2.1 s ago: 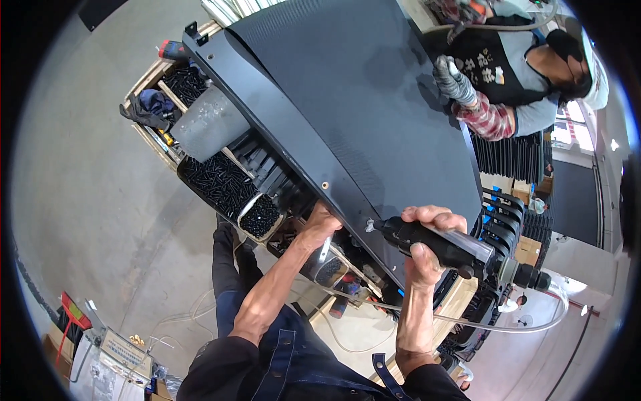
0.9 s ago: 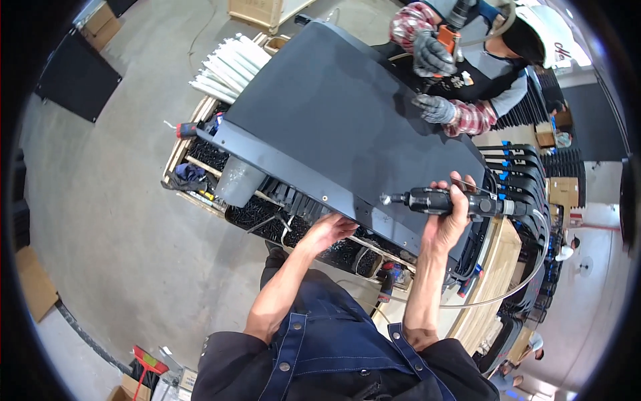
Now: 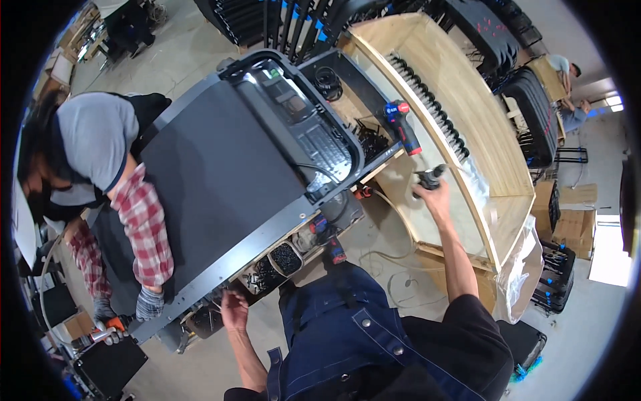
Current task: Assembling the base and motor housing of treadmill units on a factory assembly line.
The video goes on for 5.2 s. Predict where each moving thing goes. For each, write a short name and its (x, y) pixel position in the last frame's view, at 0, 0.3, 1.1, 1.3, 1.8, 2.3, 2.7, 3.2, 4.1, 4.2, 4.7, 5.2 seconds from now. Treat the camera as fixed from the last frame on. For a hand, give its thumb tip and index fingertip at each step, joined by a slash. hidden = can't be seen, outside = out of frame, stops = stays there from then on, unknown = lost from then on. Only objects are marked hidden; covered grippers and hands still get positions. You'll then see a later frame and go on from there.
black pneumatic driver: (430, 179) (392, 171) stops
orange pneumatic screwdriver: (365, 191) (365, 191) (372, 192) (375, 189) (405, 218) (407, 266) (329, 319) (315, 325) (341, 222) (330, 214) (295, 201) (308, 211)
small screws: hidden hidden hidden hidden (264, 276) (261, 282) (261, 290) (270, 306) (320, 212) (321, 212) (319, 241) (309, 247)
left hand: (224, 292)/(229, 292) (260, 315)/(264, 317) (263, 288)/(262, 286) (266, 276)/(254, 271) (268, 275)/(264, 270) (253, 280)/(257, 272) (251, 291)/(259, 280) (261, 299)/(267, 295) (308, 200)/(316, 204) (307, 199)/(317, 202) (313, 242)/(321, 232) (304, 246)/(316, 242)
right hand: (413, 186)/(422, 180) (382, 177)/(389, 171) (362, 200)/(366, 188) (365, 198)/(366, 190) (412, 213)/(412, 208) (433, 252)/(422, 225) (340, 307)/(338, 260) (321, 306)/(323, 265) (330, 217)/(340, 183) (315, 211)/(317, 180) (289, 214)/(277, 191) (297, 212)/(291, 192)

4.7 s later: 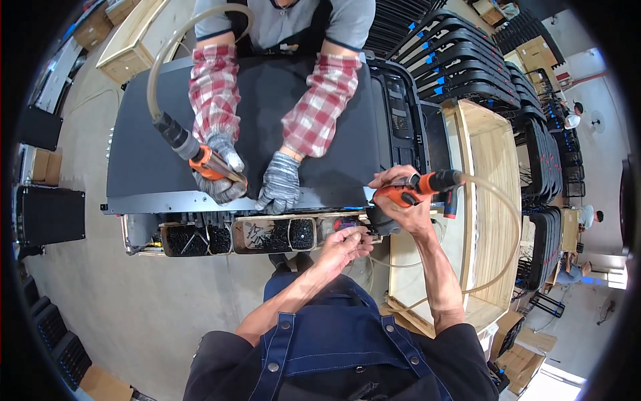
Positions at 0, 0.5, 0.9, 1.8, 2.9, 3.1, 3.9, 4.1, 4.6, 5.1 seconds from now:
orange pneumatic screwdriver: (411, 190) (414, 202) (429, 219) (378, 269) (372, 222) (392, 224) stops
small screws: (361, 236) (352, 236) (337, 234) (265, 256) hidden hidden hidden hidden hidden hidden
steel roller with black pulley: hidden hidden hidden hidden hidden hidden (441, 266) (439, 260) (485, 227) (475, 251)
left hand: (358, 234)/(366, 230) (350, 232)/(358, 235) (332, 235)/(339, 231) (262, 251)/(267, 249) (268, 292)/(269, 292) (352, 257)/(348, 254) (434, 257)/(425, 256) (437, 259)/(430, 257) (485, 236)/(490, 221) (490, 266)/(482, 244)
right hand: (378, 198)/(385, 177) (383, 201)/(394, 185) (407, 214)/(422, 187) (377, 258)/(391, 246) (357, 221)/(368, 216) (376, 246)/(376, 239) (417, 267)/(415, 268) (416, 267)/(415, 267) (482, 249)/(477, 241) (488, 205)/(472, 200)

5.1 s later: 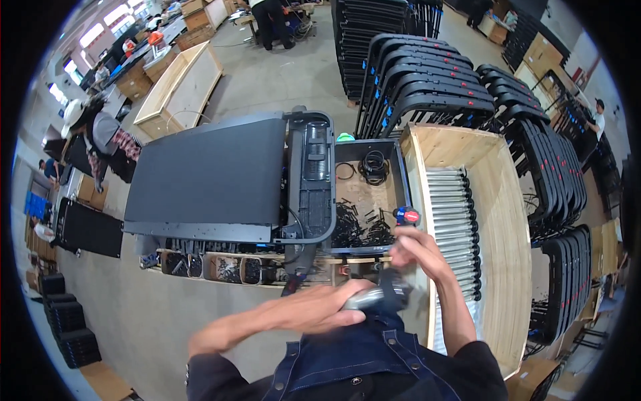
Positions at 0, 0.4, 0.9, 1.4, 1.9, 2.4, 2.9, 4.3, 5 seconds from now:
steel roller with black pulley: (371, 297) (278, 266) (297, 251) (325, 264) (305, 284) (257, 149) (274, 109) (265, 167) (295, 169)
black rubber drive belt: (345, 171) (350, 168) (361, 156) (310, 238) (301, 251) (313, 113) (326, 87) (267, 112) (295, 105)
left hand: (361, 317)/(365, 287) (270, 263)/(286, 266) (298, 237)/(302, 234) (318, 259)/(309, 243) (295, 257)/(295, 249) (311, 113)/(304, 108) (275, 130)/(266, 119) (267, 242)/(263, 243) (292, 238)/(282, 236)
right hand: (404, 238)/(395, 236) (347, 186)/(349, 179) (366, 160)/(364, 158) (327, 232)/(322, 235) (316, 261)/(320, 245) (325, 116)/(328, 119) (318, 81)/(325, 92) (268, 103)/(283, 111) (303, 103)/(310, 111)

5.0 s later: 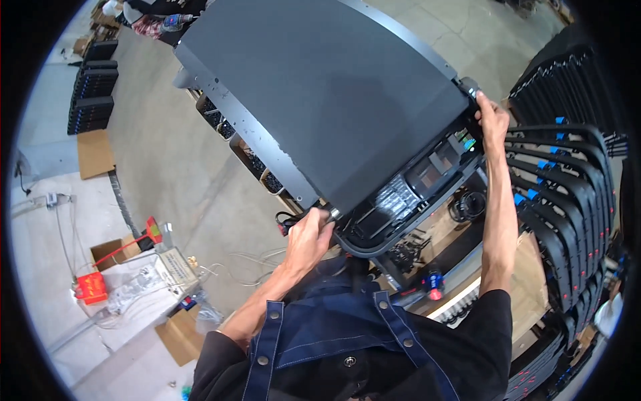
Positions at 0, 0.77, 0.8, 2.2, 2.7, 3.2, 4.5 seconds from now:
long black bolt: hidden (393, 229) (390, 229) (348, 219) (339, 210) (347, 213) (334, 215)
blue and red cordless drill with long bit: (429, 286) (429, 286) (429, 286) (429, 286) (429, 286) (429, 286) (405, 317)
left hand: (331, 225)/(324, 216) (329, 215)/(316, 211) (329, 216)/(317, 212) (336, 209)/(345, 214) (330, 206)/(339, 206) (334, 208)/(337, 204) (325, 210)/(329, 207)
right hand: (478, 97)/(474, 110) (387, 237)/(387, 230) (386, 237)/(386, 230) (349, 241)/(351, 236) (339, 236)/(343, 231) (339, 238)/(345, 233) (392, 310)/(407, 311)

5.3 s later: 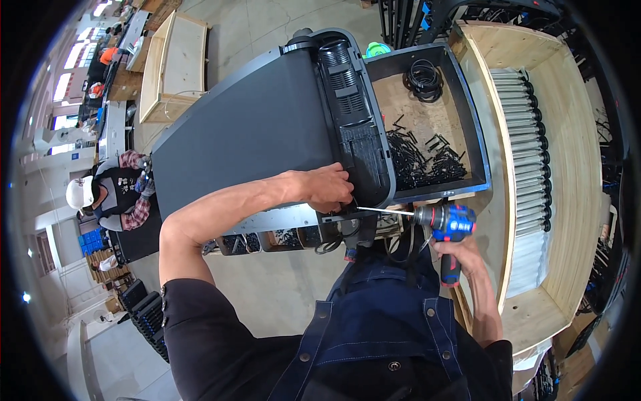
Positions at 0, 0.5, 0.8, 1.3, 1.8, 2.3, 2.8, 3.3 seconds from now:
steel roller with black pulley: (322, 125) (321, 128) (322, 130) (310, 135) (310, 135) (310, 135) hidden hidden
blue and red cordless drill with long bit: (450, 226) (453, 216) (446, 205) (438, 202) (479, 178) (490, 141) (465, 157) (341, 228)
left hand: (335, 211)/(336, 205) (333, 212)/(341, 203) (327, 214)/(345, 200) (281, 194)/(270, 177) (270, 206)/(263, 195) (274, 197)/(268, 188) (292, 205)/(276, 190) (201, 219)/(195, 210)
right hand: (436, 248)/(440, 231) (439, 239)/(445, 218) (435, 231)/(437, 213) (435, 226)/(434, 210) (470, 193)/(474, 173) (483, 146)/(494, 135) (467, 173)/(481, 163) (281, 222)/(288, 219)

